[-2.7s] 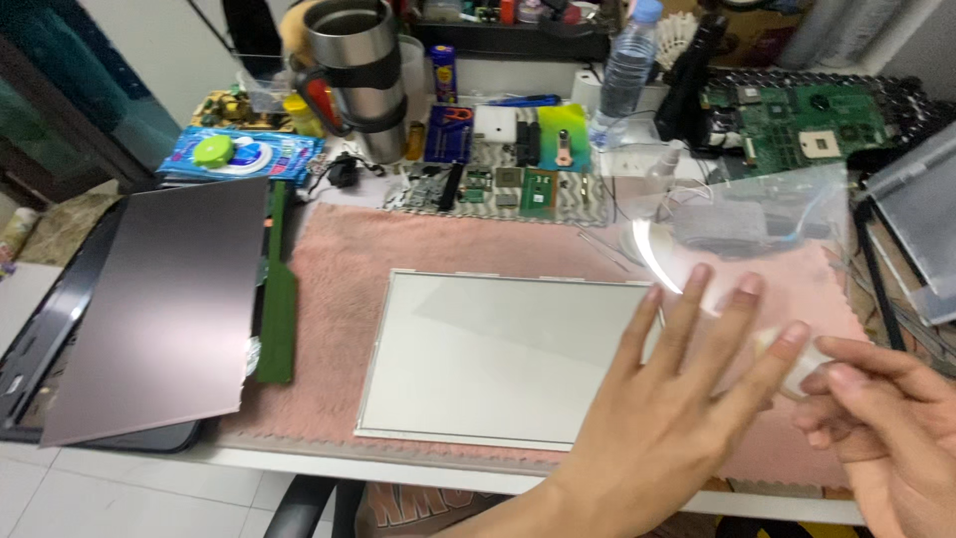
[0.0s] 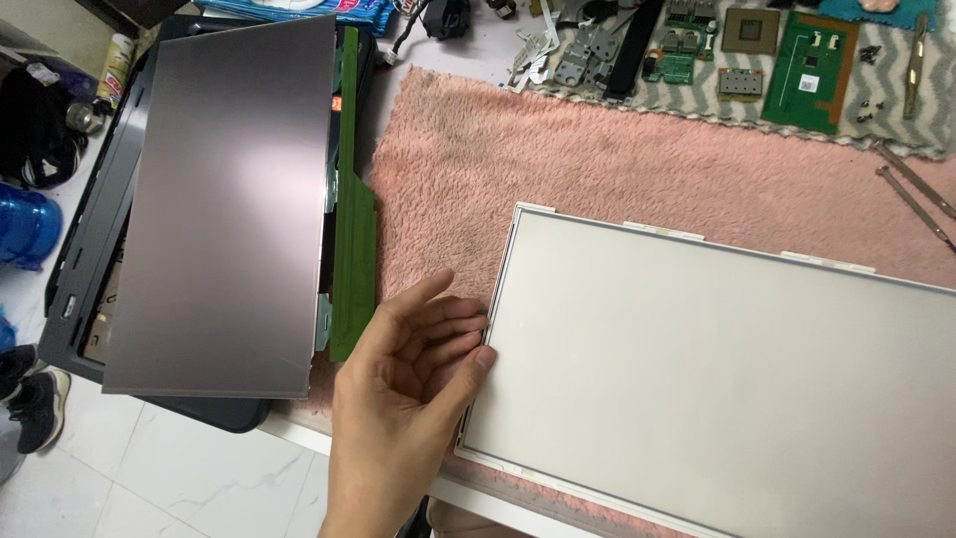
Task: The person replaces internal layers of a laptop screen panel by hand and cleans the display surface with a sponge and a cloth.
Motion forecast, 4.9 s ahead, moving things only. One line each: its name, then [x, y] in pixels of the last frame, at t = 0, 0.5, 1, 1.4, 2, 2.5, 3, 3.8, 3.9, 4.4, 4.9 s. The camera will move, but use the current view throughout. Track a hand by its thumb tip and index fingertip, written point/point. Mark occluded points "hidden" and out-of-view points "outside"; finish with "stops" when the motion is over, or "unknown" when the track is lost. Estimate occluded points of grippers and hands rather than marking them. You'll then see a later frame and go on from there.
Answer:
clear plastic film sheet: [732, 381] [716, 369] [702, 358] [711, 359] [718, 365] [737, 373] [744, 376] [739, 367] [742, 367] [733, 378] [727, 376]
left hand: [487, 354]/[452, 279] [459, 375]/[435, 321] [462, 433]/[440, 357] [465, 417]/[442, 343] [487, 376]/[482, 291] [492, 372]/[481, 288] [517, 324]/[500, 278] [528, 275]/[531, 250] [527, 278]/[529, 251] [524, 279]/[527, 251] [525, 291]/[522, 263]

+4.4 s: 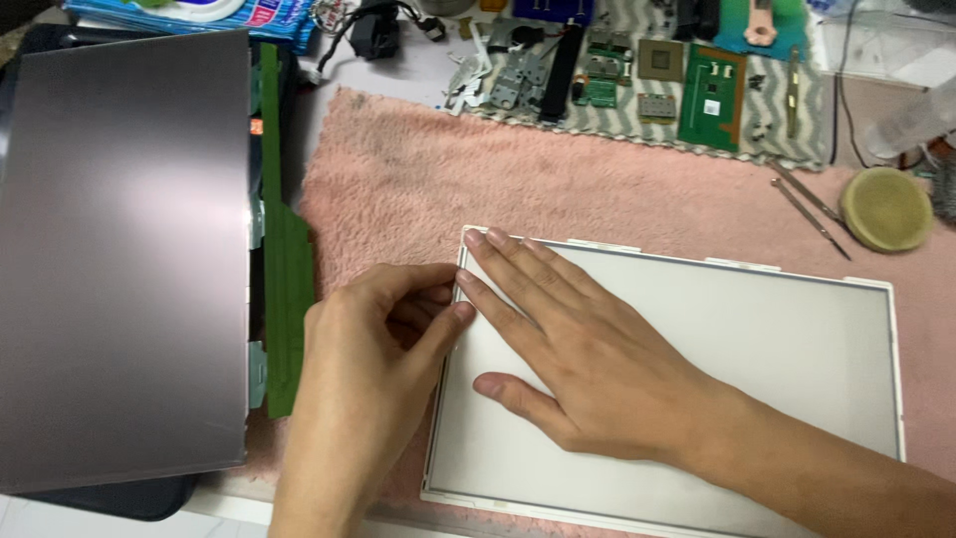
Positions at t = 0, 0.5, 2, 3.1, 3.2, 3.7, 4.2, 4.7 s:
clear plastic film sheet: [669, 386] [664, 384] [672, 392] [657, 396] [657, 396] [657, 396] [657, 396] [638, 383]
left hand: [468, 310]/[468, 281] [470, 323]/[464, 293] [463, 384]/[459, 325] [606, 368]/[598, 335] [623, 370]/[617, 307] [629, 350]/[608, 289] [869, 435]/[872, 400] [903, 521]/outside
right hand: [476, 387]/[455, 273] [474, 385]/[460, 266] [474, 387]/[467, 279] [804, 408]/[789, 367] [814, 404]/[816, 352] [781, 410]/[782, 342] outside [934, 521]/[923, 483]

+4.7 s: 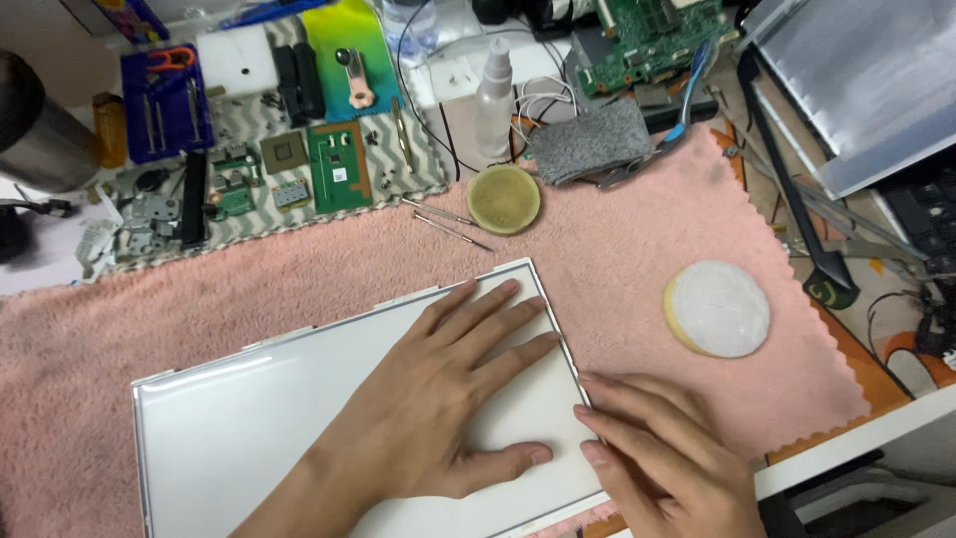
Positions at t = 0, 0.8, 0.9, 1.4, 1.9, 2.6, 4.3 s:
left hand: [549, 460]/[562, 340] [552, 457]/[554, 337] [552, 457]/[555, 337] [551, 459]/[575, 352] [553, 457]/[573, 354] [556, 455]/[572, 371] outside
right hand: [592, 440]/[578, 411] [578, 453]/[569, 423] [589, 452]/[576, 428] [635, 496]/[608, 487] [594, 516]/[582, 492] [586, 503]/[582, 460] [493, 414]/[555, 453]

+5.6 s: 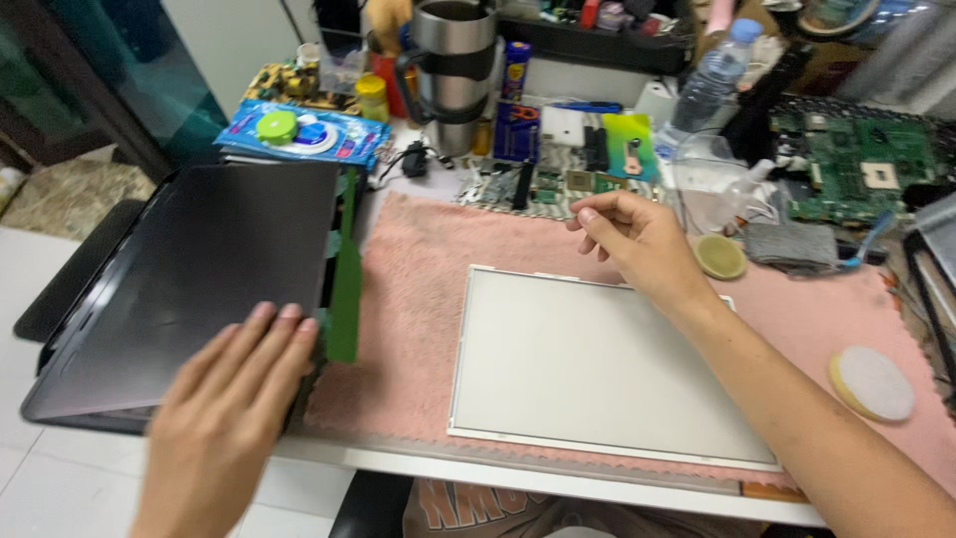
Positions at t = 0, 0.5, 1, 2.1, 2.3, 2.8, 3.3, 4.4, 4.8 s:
LCD glass panel with green circuit strip: [202, 284] [229, 205] [326, 89] [615, 356] [613, 362] [612, 368] [610, 370] [611, 377] [617, 376]
left hand: [279, 386]/[308, 325] [154, 172]/[163, 153] outside [497, 255]/[499, 217] [494, 260]/[498, 221] [490, 261]/[494, 218] [488, 259]/[493, 217] [486, 259]/[490, 221] [492, 263]/[500, 227]
right hand: [584, 216]/[572, 210] [645, 244]/[632, 233] [690, 299]/[652, 241] [742, 318]/[734, 302] [741, 320]/[734, 307] [739, 325]/[732, 310] [744, 342]/[742, 319] [726, 344]/[725, 320] [736, 345]/[736, 321]

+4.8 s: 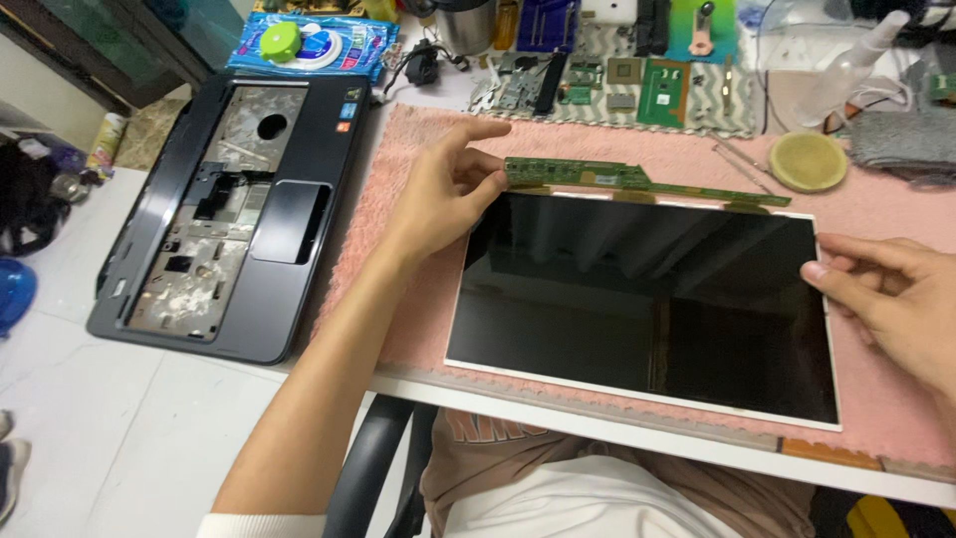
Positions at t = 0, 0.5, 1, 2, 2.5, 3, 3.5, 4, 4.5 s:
small round olive-yellow sponge: [808, 161] [804, 159] [801, 159] [454, 393] [476, 327] [472, 340] [470, 352] [567, 247] [569, 240]
left hand: [501, 174]/[510, 131] [478, 240]/[472, 240] [452, 279]/[454, 279] [468, 284]/[455, 266] [468, 283]/[455, 267] [467, 279]/[458, 264] [468, 280]/[460, 264] [469, 296]/[463, 270] [470, 293]/[464, 268]
right hand: [812, 267]/[818, 238] [812, 195]/[816, 157] [769, 183]/[787, 154] [447, 437]/[432, 387] [476, 366]/[459, 321] [458, 375]/[445, 339] [463, 384]/[443, 353] [593, 232]/[569, 222] [561, 247]/[571, 217]

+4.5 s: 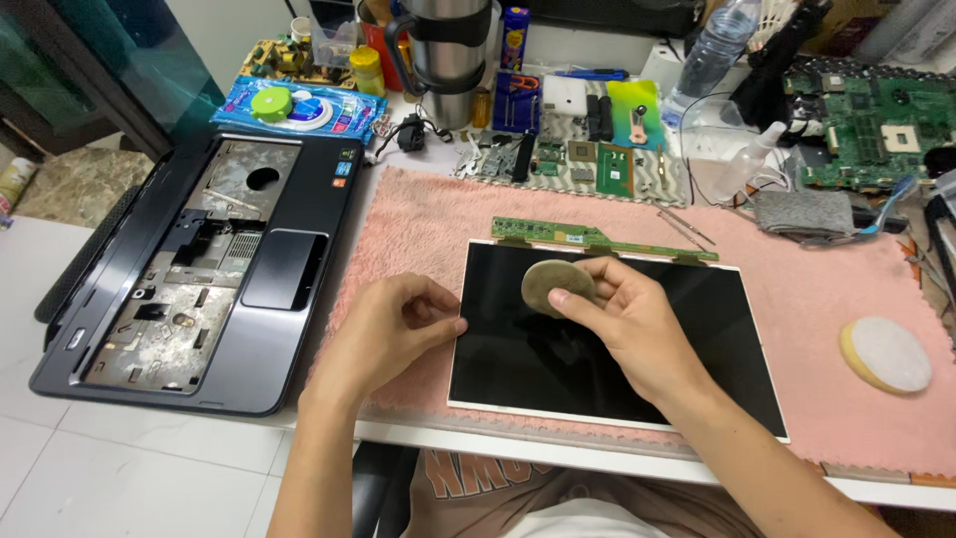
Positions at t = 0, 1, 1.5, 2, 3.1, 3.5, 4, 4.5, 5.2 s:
small round olive-yellow sponge: [557, 288] [474, 256] [475, 263] [474, 291] [486, 296] [486, 311] [481, 391] [518, 256] [521, 401]
left hand: [466, 339]/[457, 316] [469, 329]/[458, 309] [467, 333]/[450, 306] [469, 332]/[452, 275] [465, 328]/[473, 254] [469, 313]/[477, 270] stops
right hand: [551, 295]/[556, 270] [463, 283]/[459, 246] [467, 286]/[453, 260] [474, 317]/[449, 293] [481, 320]/[460, 295] [481, 343]/[464, 322] [477, 418]/[450, 378] [514, 280]/[495, 255] [526, 436]/[485, 396]

